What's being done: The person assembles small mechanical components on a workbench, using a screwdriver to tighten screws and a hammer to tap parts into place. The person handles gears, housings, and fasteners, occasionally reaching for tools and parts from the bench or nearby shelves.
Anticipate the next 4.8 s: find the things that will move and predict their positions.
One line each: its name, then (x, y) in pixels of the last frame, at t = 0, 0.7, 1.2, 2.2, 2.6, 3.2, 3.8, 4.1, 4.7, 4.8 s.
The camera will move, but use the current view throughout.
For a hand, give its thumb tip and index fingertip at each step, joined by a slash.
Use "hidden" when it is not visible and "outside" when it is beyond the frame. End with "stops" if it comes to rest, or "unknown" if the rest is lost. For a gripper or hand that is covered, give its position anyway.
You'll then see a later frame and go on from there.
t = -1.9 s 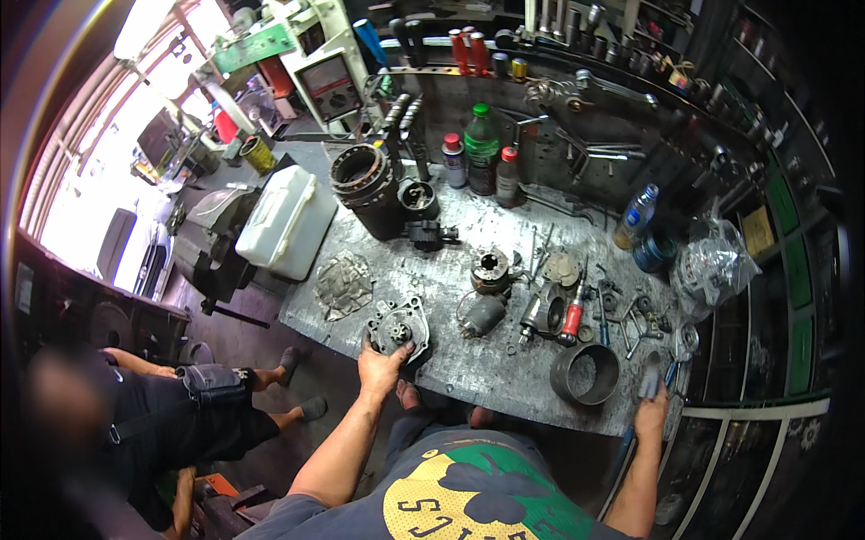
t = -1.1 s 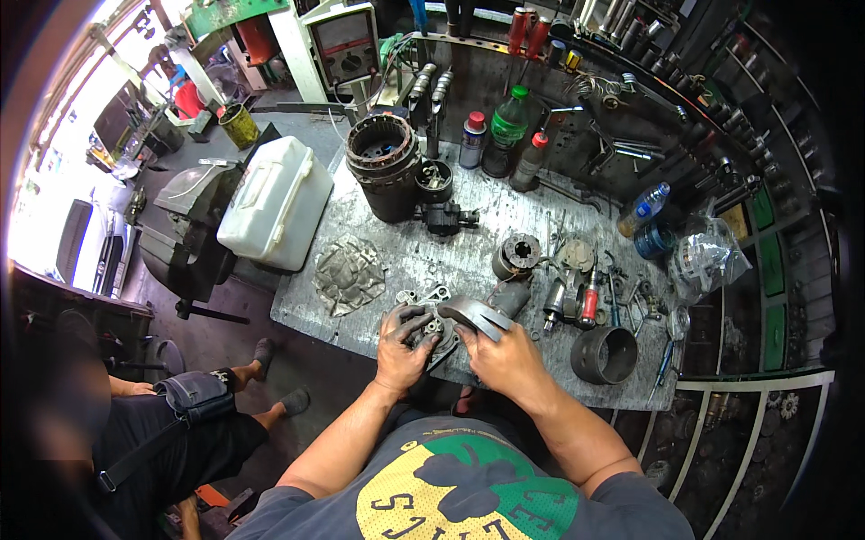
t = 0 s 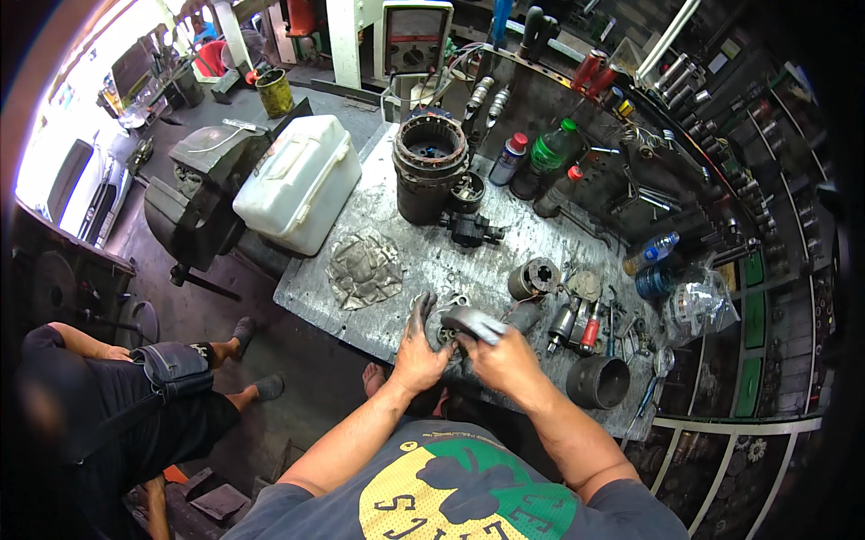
gray metal starter housing with pinion gear: (447, 328) (429, 332) (430, 330) (448, 327) (448, 327) (447, 322) (448, 328) (447, 326) (431, 327) (436, 328)
blue-handled hammer: (484, 342) (609, 420) stops
left hand: (452, 344)/(422, 296) (433, 341)/(435, 320) (435, 342)/(435, 317) (448, 344)/(450, 319) (445, 345)/(451, 320) (451, 346)/(452, 318) (444, 345)/(452, 320) (440, 346)/(448, 321) (428, 346)/(435, 313) (428, 346)/(434, 314)
right hand: (458, 339)/(459, 324) (621, 405)/(638, 394) (539, 373)/(542, 360) (454, 339)/(456, 324) (450, 344)/(457, 328) (455, 330)/(456, 322) (446, 343)/(459, 337) (446, 344)/(455, 332) (516, 348)/(518, 340) (519, 352)/(516, 347)

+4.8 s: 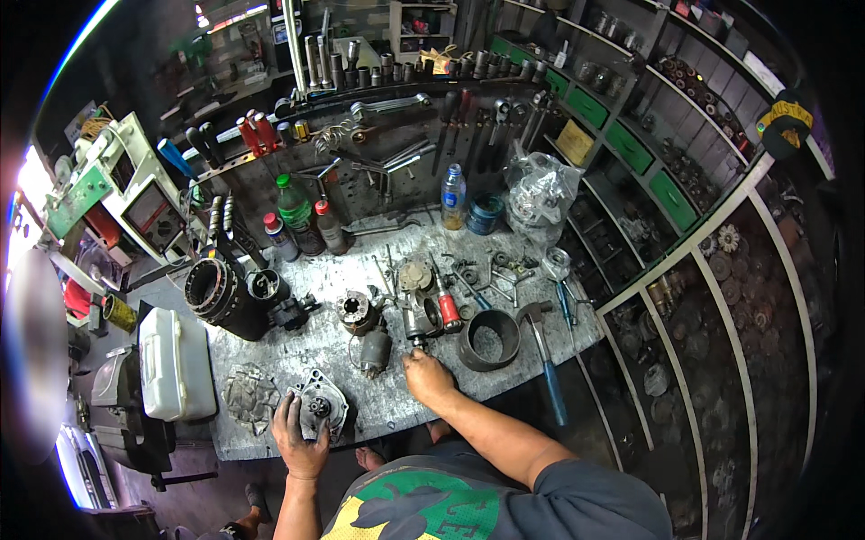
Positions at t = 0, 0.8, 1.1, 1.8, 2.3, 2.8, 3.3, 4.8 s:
left hand: (321, 422)/(298, 399) (382, 506)/(358, 498) outside outside outside outside outside unknown
right hand: (410, 368)/(407, 366) (411, 343)/(408, 342) (415, 306)/(410, 299) outside outside unknown

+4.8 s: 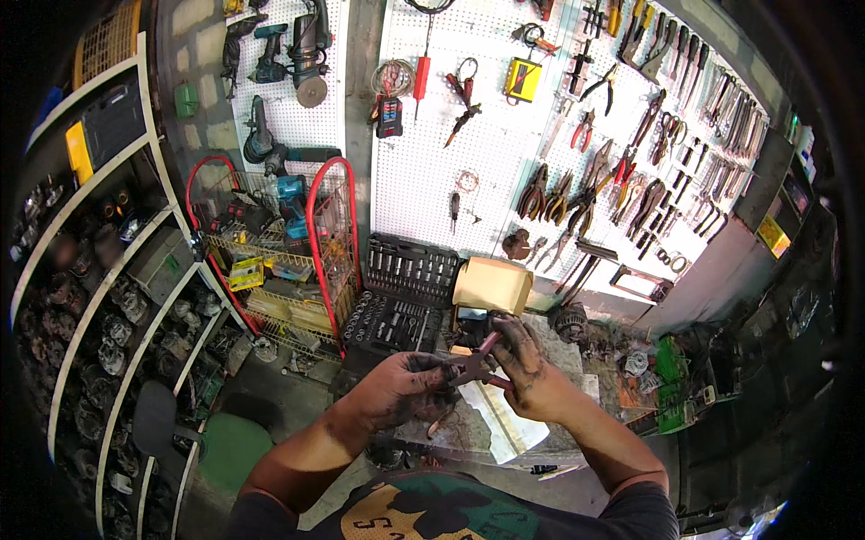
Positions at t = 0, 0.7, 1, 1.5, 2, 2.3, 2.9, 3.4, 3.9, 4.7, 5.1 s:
small dark metal collar: (447, 374) (451, 394) (445, 392) (446, 395) (441, 393) (440, 396) (436, 392) (431, 389) (394, 363) hidden hidden
dark red-handled snap ring pliers: (480, 366) (481, 386) (475, 386) (477, 388) (473, 387) (470, 388) (467, 388) (463, 385) (481, 367) (534, 188) (531, 194)
left hand: (438, 371)/(456, 369) (438, 392)/(458, 390) (433, 391)/(455, 388) (438, 394)/(459, 388) (429, 389)/(455, 380) (423, 393)/(455, 382) (424, 384)/(453, 380) (421, 385)/(446, 379) (412, 358)/(422, 352) (338, 392)/(338, 393) (351, 389)/(355, 395)
right hand: (503, 382)/(485, 346) (497, 404)/(473, 378) (488, 407)/(470, 383) (486, 403)/(483, 386) (491, 403)/(469, 375) (490, 402)/(473, 381) (483, 399)/(481, 390) (474, 401)/(482, 389) (470, 401)/(464, 388) (522, 208)/(540, 196) (516, 213)/(533, 207)

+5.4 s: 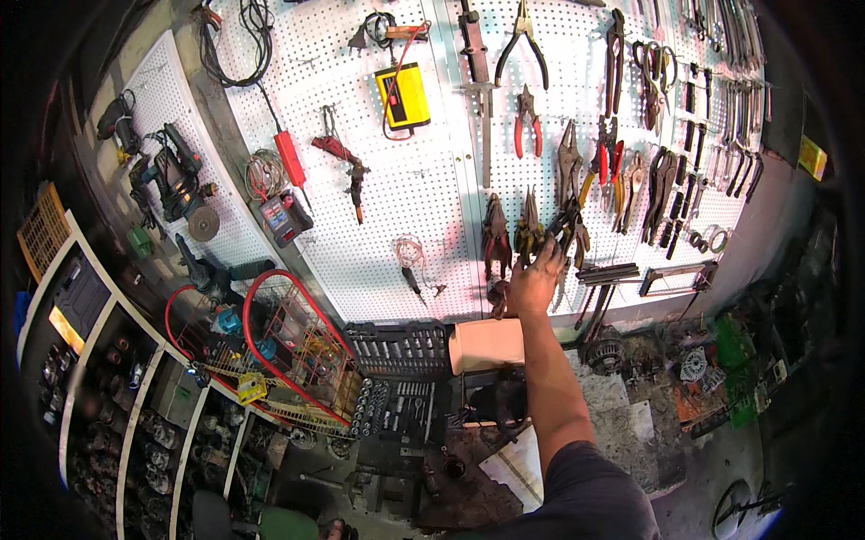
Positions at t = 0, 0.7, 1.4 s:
yellow-handled snap ring pliers: (530, 229) (530, 298) outside
left hand: (336, 520)/(334, 517) outside unknown
right hand: (522, 259)/(552, 238) (527, 288)/(527, 298) outside

